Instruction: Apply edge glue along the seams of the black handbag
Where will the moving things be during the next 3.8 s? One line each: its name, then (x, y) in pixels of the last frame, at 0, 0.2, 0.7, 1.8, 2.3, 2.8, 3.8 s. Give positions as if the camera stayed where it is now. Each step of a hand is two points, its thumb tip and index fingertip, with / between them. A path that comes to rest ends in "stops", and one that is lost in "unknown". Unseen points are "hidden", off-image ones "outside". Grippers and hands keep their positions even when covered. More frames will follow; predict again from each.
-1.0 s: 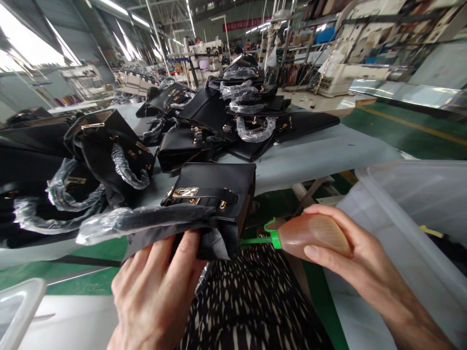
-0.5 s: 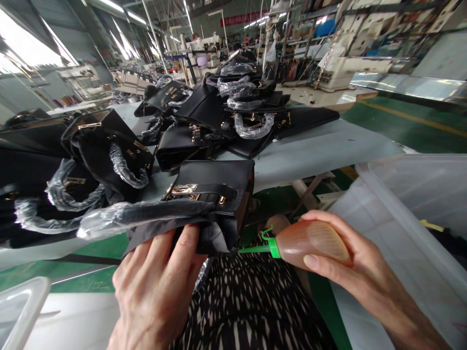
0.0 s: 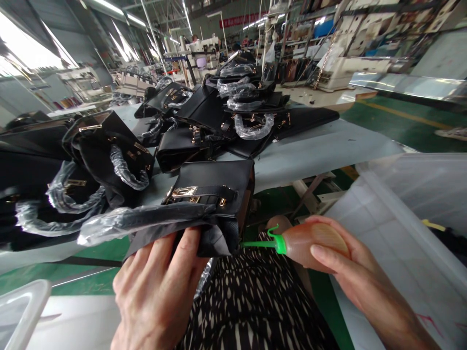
black handbag with plastic-wrapped handles: (203, 204) (203, 204) (203, 203) hidden (202, 198) (204, 196) (190, 189)
amber glue bottle with green nozzle: (312, 245) (312, 244) (311, 253) (316, 222) (311, 199) (318, 227) (368, 202)
right hand: (313, 241)/(308, 222) (312, 237)/(310, 222) (311, 248)/(306, 227) (312, 224)/(323, 203) (303, 201)/(319, 182) (313, 226)/(314, 205) (372, 194)/(340, 190)

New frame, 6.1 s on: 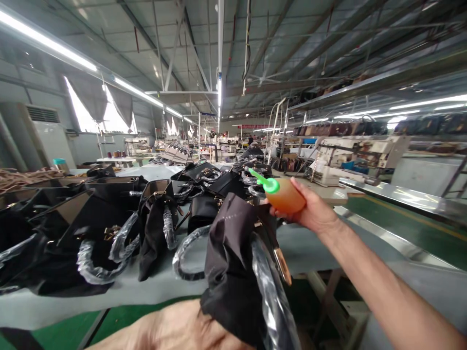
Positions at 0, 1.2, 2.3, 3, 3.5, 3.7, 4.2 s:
black handbag with plastic-wrapped handles: (241, 267) hidden (222, 254) stops
amber glue bottle with green nozzle: (285, 195) (244, 217) (257, 210) (252, 213) (249, 211) (247, 212) (251, 212)
right hand: (289, 180)/(273, 188) (247, 204)/(238, 205) (266, 195)/(251, 199) (262, 199)/(247, 203) (258, 199)/(244, 201) (258, 200)/(244, 201) (263, 199)/(248, 201)

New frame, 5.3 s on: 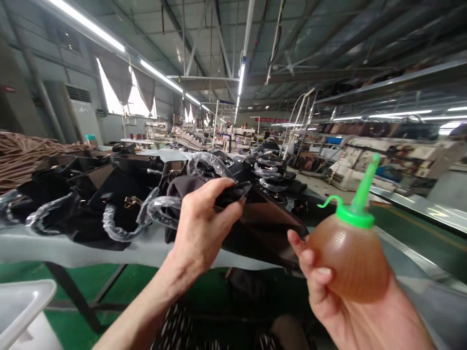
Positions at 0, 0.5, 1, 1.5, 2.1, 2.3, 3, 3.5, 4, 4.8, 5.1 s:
black handbag with plastic-wrapped handles: (239, 226) (213, 295) (196, 322) (179, 325) (173, 323) (173, 324) (174, 325) (175, 323) (178, 332) (180, 329) (180, 328)
amber glue bottle with green nozzle: (349, 255) (313, 339) (341, 311) (332, 296) (316, 286) (319, 294) (321, 296) (318, 295) (316, 298) (306, 295) (304, 299)
left hand: (238, 201)/(234, 191) (262, 244)/(257, 246) (247, 281)/(244, 282) (240, 285)/(242, 285) (236, 284)/(237, 286) (235, 284)/(237, 285) (236, 284)/(238, 286) (236, 282)/(233, 281) (235, 288)/(229, 283) (232, 282)/(227, 277) (231, 279)/(225, 276)
right hand: (363, 236)/(318, 232) (321, 306)/(293, 323) (339, 312)/(335, 283) (327, 306)/(329, 266) (312, 297)/(313, 262) (316, 309)/(315, 270) (318, 311)/(318, 272) (315, 309)/(313, 271) (313, 309)/(310, 270) (305, 307)/(303, 271) (301, 310)/(297, 272)

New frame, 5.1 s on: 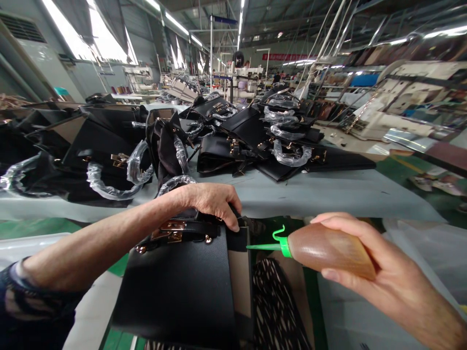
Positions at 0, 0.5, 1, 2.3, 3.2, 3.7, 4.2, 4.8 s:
black handbag with plastic-wrapped handles: (188, 276) (190, 269) (193, 264) (194, 257) (197, 245) (206, 234) (233, 182) (230, 161)
amber glue bottle with green nozzle: (325, 252) (319, 236) (317, 249) (311, 268) (307, 276) (327, 263) (335, 241) (344, 218)
left hand: (239, 232)/(233, 228) (238, 230)/(231, 227) (237, 227)/(232, 224) (233, 221)/(233, 219) (233, 215)/(232, 212) (240, 204)/(230, 204) (279, 172)/(272, 173) (277, 175)/(281, 174)
right hand: (321, 261)/(320, 226) (313, 245)/(315, 213) (310, 259)/(309, 225) (308, 282)/(304, 245) (302, 287)/(298, 254) (326, 269)/(321, 240) unknown

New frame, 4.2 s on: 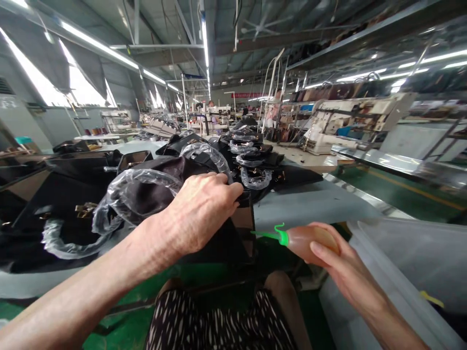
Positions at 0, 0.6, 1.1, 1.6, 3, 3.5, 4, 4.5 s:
black handbag with plastic-wrapped handles: (193, 219) (193, 198) (191, 203) (191, 206) (196, 224) (199, 230) (205, 240) (205, 244)
amber glue bottle with green nozzle: (297, 254) (301, 230) (291, 223) (290, 227) (291, 235) (293, 245) (293, 251) (294, 255)
left hand: (231, 203)/(227, 204) (235, 203)/(240, 202) (232, 214)/(241, 209) (231, 222)/(240, 214) (223, 242)/(237, 225) (222, 249)/(235, 232) (215, 268)/(228, 246) (197, 289)/(222, 254)

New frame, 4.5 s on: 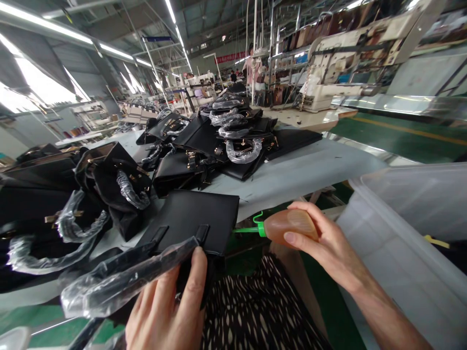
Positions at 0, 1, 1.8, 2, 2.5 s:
left hand: (178, 287)/(200, 248) (173, 293)/(189, 254) (166, 292)/(182, 256) (168, 290)/(183, 255) (171, 288)/(182, 255)
right hand: (284, 230)/(287, 211) (282, 237)/(284, 217) (280, 239)/(285, 217) (280, 234)/(286, 214) (280, 239)/(286, 216)

